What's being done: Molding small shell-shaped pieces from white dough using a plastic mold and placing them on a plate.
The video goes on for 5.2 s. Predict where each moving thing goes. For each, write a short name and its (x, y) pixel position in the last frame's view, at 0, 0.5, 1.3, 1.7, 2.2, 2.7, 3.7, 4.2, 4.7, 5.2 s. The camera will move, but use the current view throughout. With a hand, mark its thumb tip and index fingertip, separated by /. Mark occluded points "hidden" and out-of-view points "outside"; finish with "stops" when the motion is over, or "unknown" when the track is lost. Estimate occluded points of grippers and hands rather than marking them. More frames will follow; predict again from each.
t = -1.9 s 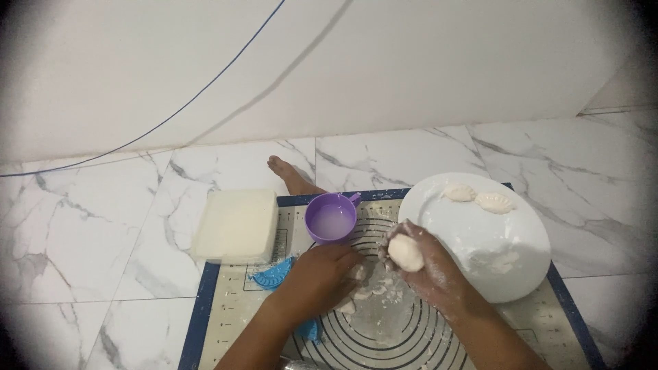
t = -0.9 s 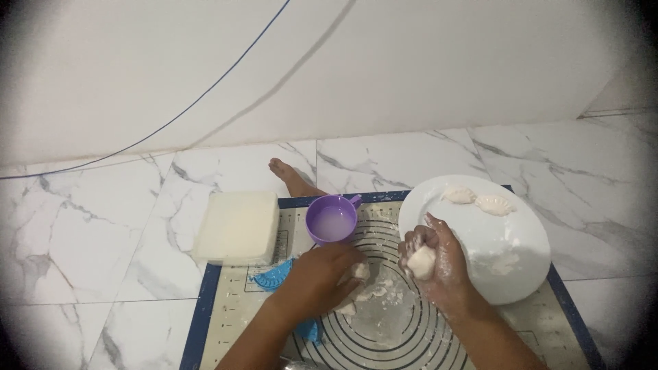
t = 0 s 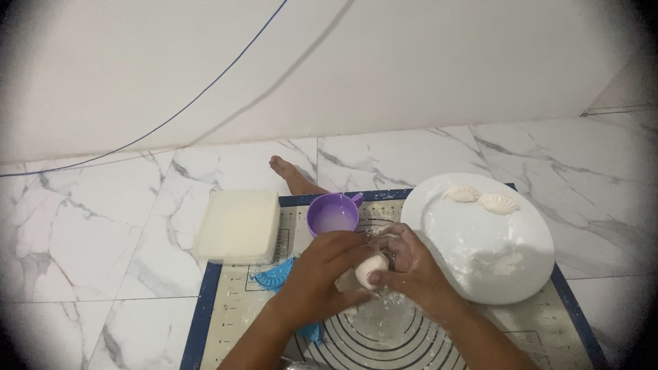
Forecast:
small white dough ball: (371, 270) (298, 224) (278, 245) (286, 250) (289, 219) (277, 233) (278, 241) (286, 245) (290, 257) (280, 220)
left hand: (372, 296)/(374, 249) (290, 220)/(304, 204) (259, 202)/(276, 233) (275, 208)/(280, 238) (269, 209)/(283, 193) (264, 211)/(276, 207) (263, 209)/(279, 221) (273, 211)/(283, 223) (274, 203)/(283, 240) (258, 210)/(273, 201)
right hand: (374, 278)/(382, 230) (408, 223)/(388, 220) (402, 228)/(385, 236) (403, 227)/(387, 235) (402, 227)/(385, 237) (403, 227)/(386, 238) (407, 229)/(390, 239) (410, 223)/(389, 239) (409, 224)/(390, 237) (405, 229)/(388, 238)

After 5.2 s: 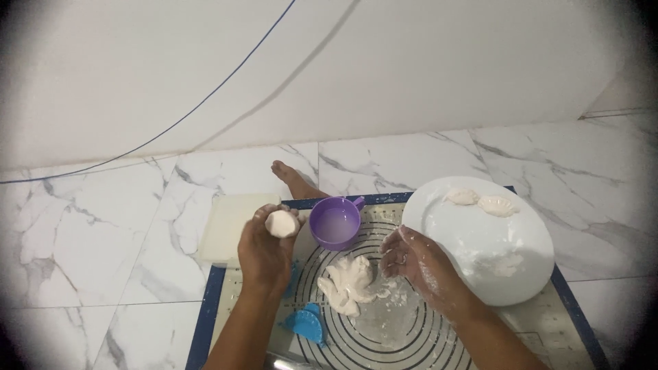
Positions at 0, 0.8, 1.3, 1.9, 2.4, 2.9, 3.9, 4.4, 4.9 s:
small white dough ball: (282, 223) (274, 250) (278, 251) (321, 237) (358, 270) (364, 266) stops
left hand: (260, 213)/(274, 204) (247, 206)/(265, 235) (247, 205)/(269, 238) (321, 243)/(318, 211) (365, 283)/(359, 237) (363, 284)/(359, 232) (367, 287)/(362, 242) stops
right hand: (405, 231)/(389, 241) (395, 238)/(386, 244) (396, 238)/(386, 244) (387, 248)/(383, 240) (364, 296)/(365, 257) (362, 291)/(374, 252) (364, 291)/(371, 256) (367, 294)/(370, 253) (362, 289)/(374, 253)

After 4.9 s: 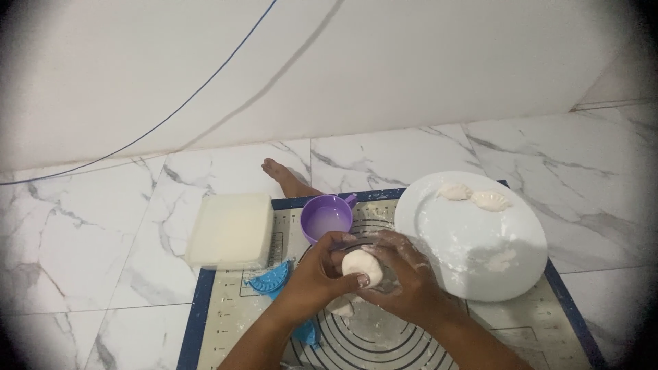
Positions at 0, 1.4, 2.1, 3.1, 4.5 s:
left hand: (361, 285)/(356, 243) (364, 288)/(358, 244) (368, 290)/(361, 242) (366, 292)/(363, 250) (361, 284)/(363, 261)
right hand: (359, 290)/(371, 252) (368, 291)/(367, 249) (368, 293)/(375, 242) (360, 299)/(361, 250) (353, 302)/(356, 260)

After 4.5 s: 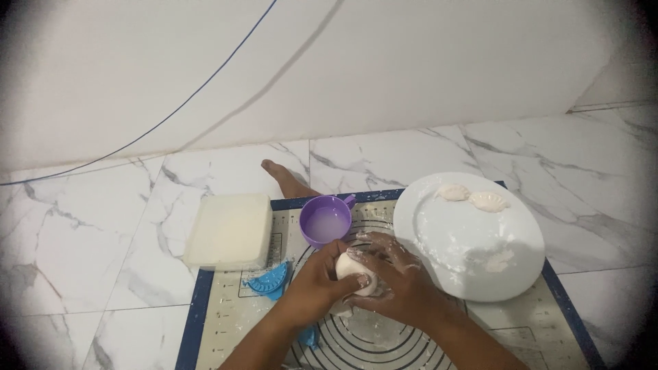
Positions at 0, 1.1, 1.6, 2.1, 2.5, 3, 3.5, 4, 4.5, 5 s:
small white dough ball: (357, 272) (410, 243) (411, 250) (411, 259) (411, 259) (420, 242) (427, 260) (356, 205) (329, 218) (335, 201)
left hand: (361, 283)/(362, 260) (325, 235)/(334, 239) (330, 237)/(338, 242) (332, 241)/(340, 243) (327, 238)/(335, 242) (288, 220)/(294, 221) (284, 215)/(292, 216) (282, 208)/(293, 211) stops
right hand: (353, 302)/(356, 259) (425, 220)/(411, 217) (418, 219)/(402, 229) (408, 230)/(403, 247) (409, 230)/(404, 246) (421, 227)/(414, 219) (427, 226)/(422, 239) (354, 223)/(353, 188) (337, 224)/(326, 210) (342, 210)/(336, 192)

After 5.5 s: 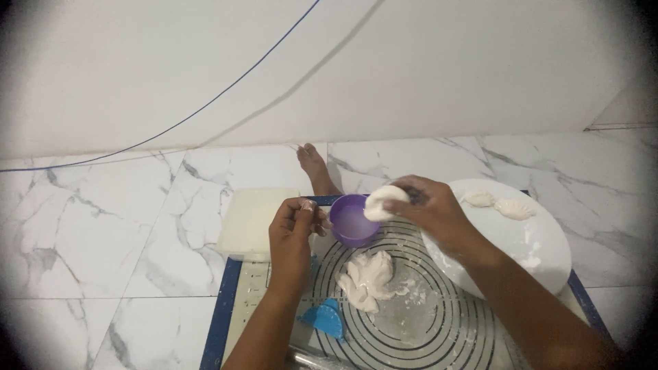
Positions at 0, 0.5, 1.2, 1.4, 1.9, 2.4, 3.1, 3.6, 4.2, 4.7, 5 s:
small white dough ball: (386, 202) (417, 244) (422, 249) (423, 256) (422, 256) (419, 240) (425, 255) (430, 232) (427, 256) (423, 241) (429, 248)
right hand: (386, 207)/(386, 187) (421, 220)/(411, 212) (425, 219)/(413, 224) (417, 224)/(414, 231) (415, 224)/(416, 236) (418, 221)/(413, 213) (429, 213)/(428, 238) (438, 211)/(426, 213) (440, 206)/(427, 239) (430, 209)/(414, 222) (430, 210)/(420, 238)

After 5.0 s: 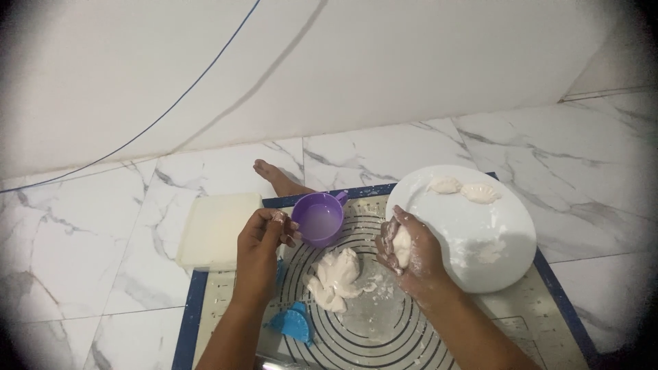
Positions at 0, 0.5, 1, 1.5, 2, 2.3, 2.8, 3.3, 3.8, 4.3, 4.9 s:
small white dough ball: (402, 246) (398, 236) (404, 249) (401, 230) (405, 242) (394, 234) (404, 247) (388, 234) (397, 244) (377, 241) (394, 260)
right hand: (402, 206)/(392, 236) (404, 210)/(390, 211) (402, 214)/(406, 233) (411, 204)/(396, 210) (405, 209)/(405, 228) (406, 210)/(386, 214) (395, 232)/(401, 226) (402, 210)/(388, 215) (398, 207)/(387, 227) (383, 208)/(371, 221) (400, 204)/(398, 246)

